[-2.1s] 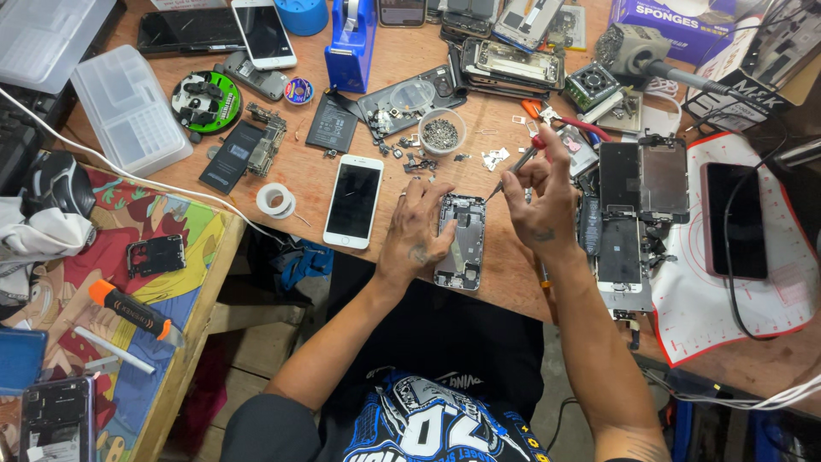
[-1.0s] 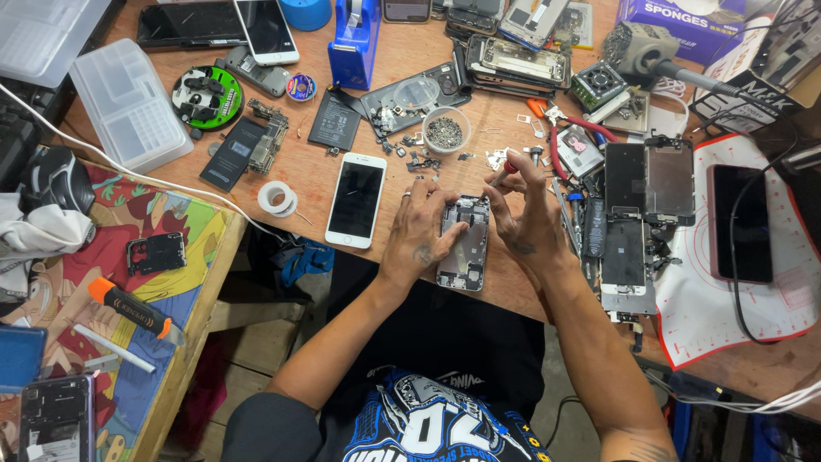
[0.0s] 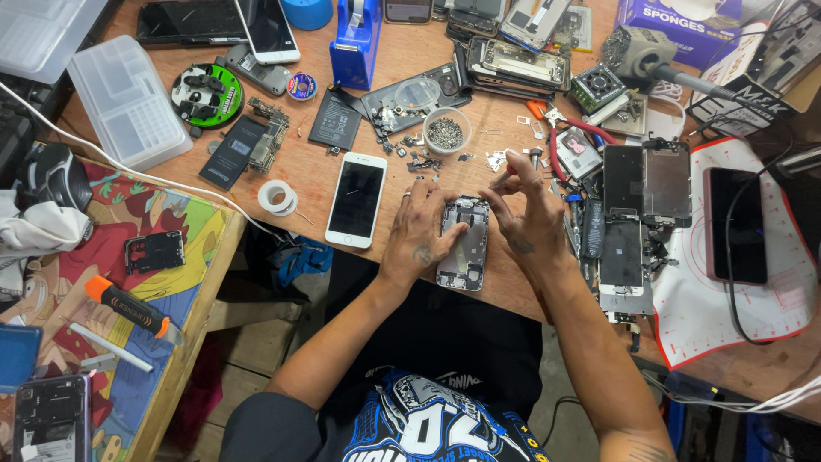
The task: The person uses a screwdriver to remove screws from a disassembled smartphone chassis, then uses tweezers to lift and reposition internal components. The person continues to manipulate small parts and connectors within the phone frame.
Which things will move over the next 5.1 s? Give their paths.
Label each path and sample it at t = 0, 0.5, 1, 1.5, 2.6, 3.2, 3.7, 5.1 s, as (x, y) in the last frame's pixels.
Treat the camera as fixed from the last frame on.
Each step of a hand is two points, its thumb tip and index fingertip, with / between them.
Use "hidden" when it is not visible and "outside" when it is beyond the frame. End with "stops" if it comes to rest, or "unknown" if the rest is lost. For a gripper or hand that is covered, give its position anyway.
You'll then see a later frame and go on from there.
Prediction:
red-capped precision screwdriver: (498, 181) (492, 187) (494, 185) (500, 185) (506, 182) (499, 184) (495, 186) (523, 177)
left hand: (468, 230)/(454, 196) (466, 229)/(452, 196) (465, 223)/(453, 198) (479, 216)/(471, 198) (481, 215)/(470, 200) (480, 217)/(468, 198) (479, 216)/(467, 197) (449, 150)/(446, 145)
right hand: (482, 194)/(515, 154) (482, 200)/(497, 165) (494, 185)/(502, 159) (488, 191)/(505, 160) (497, 186)/(519, 154) (491, 188)/(509, 157) (488, 189)/(499, 158) (529, 175)/(553, 148)

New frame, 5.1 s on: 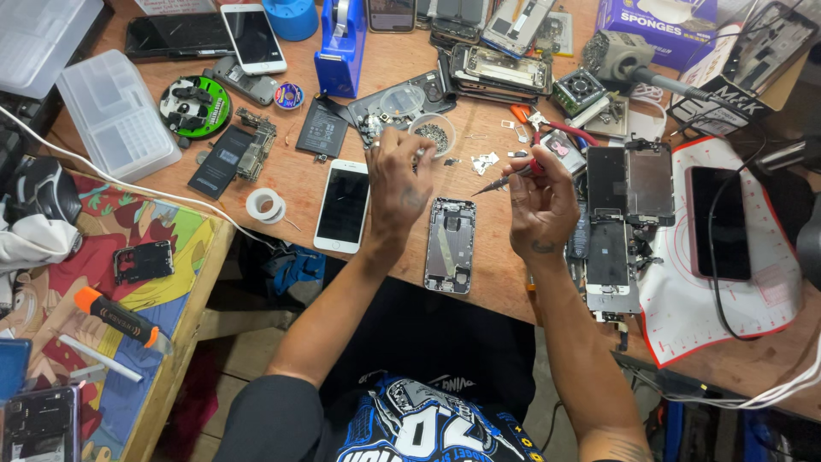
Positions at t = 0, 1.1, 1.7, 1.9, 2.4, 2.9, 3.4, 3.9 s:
red-capped precision screwdriver: (507, 180) (481, 187) (498, 183) (500, 181) (500, 183) (489, 187) stops
left hand: (434, 154)/(432, 150) (460, 221)/(449, 198) (460, 210)/(457, 197) (462, 207)/(458, 202) (457, 196)/(453, 201) (438, 231)/(429, 202) (433, 214)/(440, 183) (453, 274)/(426, 216)
right hand: (513, 178)/(534, 150) (478, 188)/(491, 165) (499, 181)/(518, 151) (501, 179)/(520, 148) (499, 179)/(517, 150) (490, 186)/(511, 159) (495, 184)/(517, 156) (494, 186)/(520, 155)

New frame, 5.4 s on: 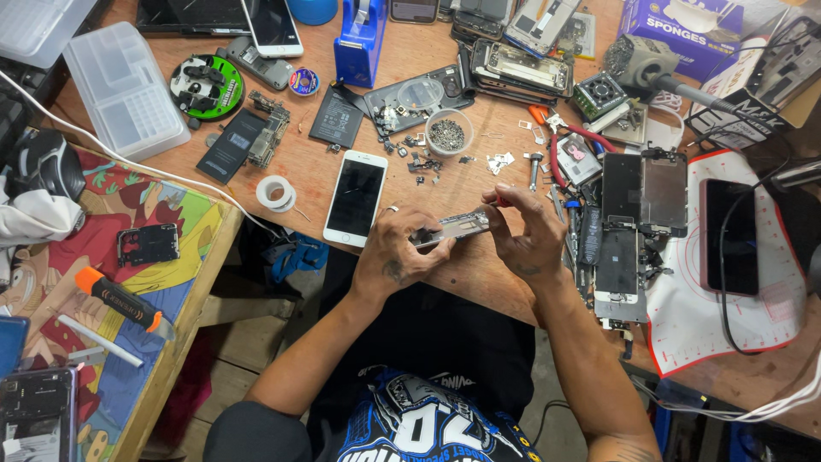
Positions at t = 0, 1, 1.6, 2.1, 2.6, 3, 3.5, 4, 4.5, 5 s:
red-capped precision screwdriver: (489, 205) (490, 207) (491, 214) (492, 215) (491, 221) (501, 223) (494, 225) (496, 222) (498, 216) (503, 214)
right hand: (484, 209)/(499, 187) (483, 210)/(497, 189) (479, 219)/(501, 206) (481, 218)/(502, 205) (476, 227)/(503, 221) (476, 221)/(504, 214) (477, 229)/(488, 218) (482, 230)/(490, 201) (484, 223)/(498, 197) (480, 215)/(502, 190)

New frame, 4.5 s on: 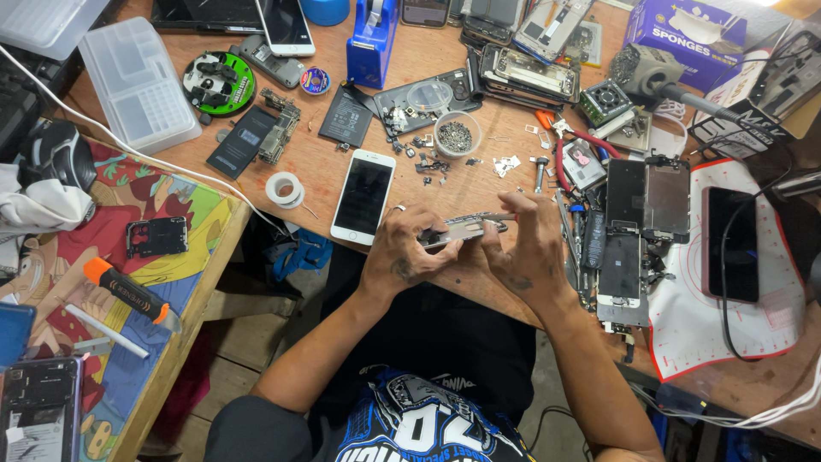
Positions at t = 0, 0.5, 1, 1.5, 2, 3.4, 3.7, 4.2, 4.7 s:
red-capped precision screwdriver: (505, 217) (510, 215) (514, 216) (517, 214) (517, 212) (533, 209) (524, 207) (503, 230) (490, 233)
left hand: (459, 246)/(442, 235) (457, 246)/(440, 235) (457, 251)/(440, 237) (455, 264)/(441, 237) (457, 266)/(443, 240) (449, 162)/(454, 147) (466, 287)/(444, 216) (456, 252)/(442, 231) (456, 249)/(440, 235)
right hand: (491, 223)/(506, 198) (488, 215)/(510, 191) (494, 216)/(517, 194) (498, 211)/(521, 194) (497, 210)/(522, 192) (509, 203)/(541, 188) (506, 204)/(539, 188) (479, 228)/(502, 215) (472, 231)/(489, 219)

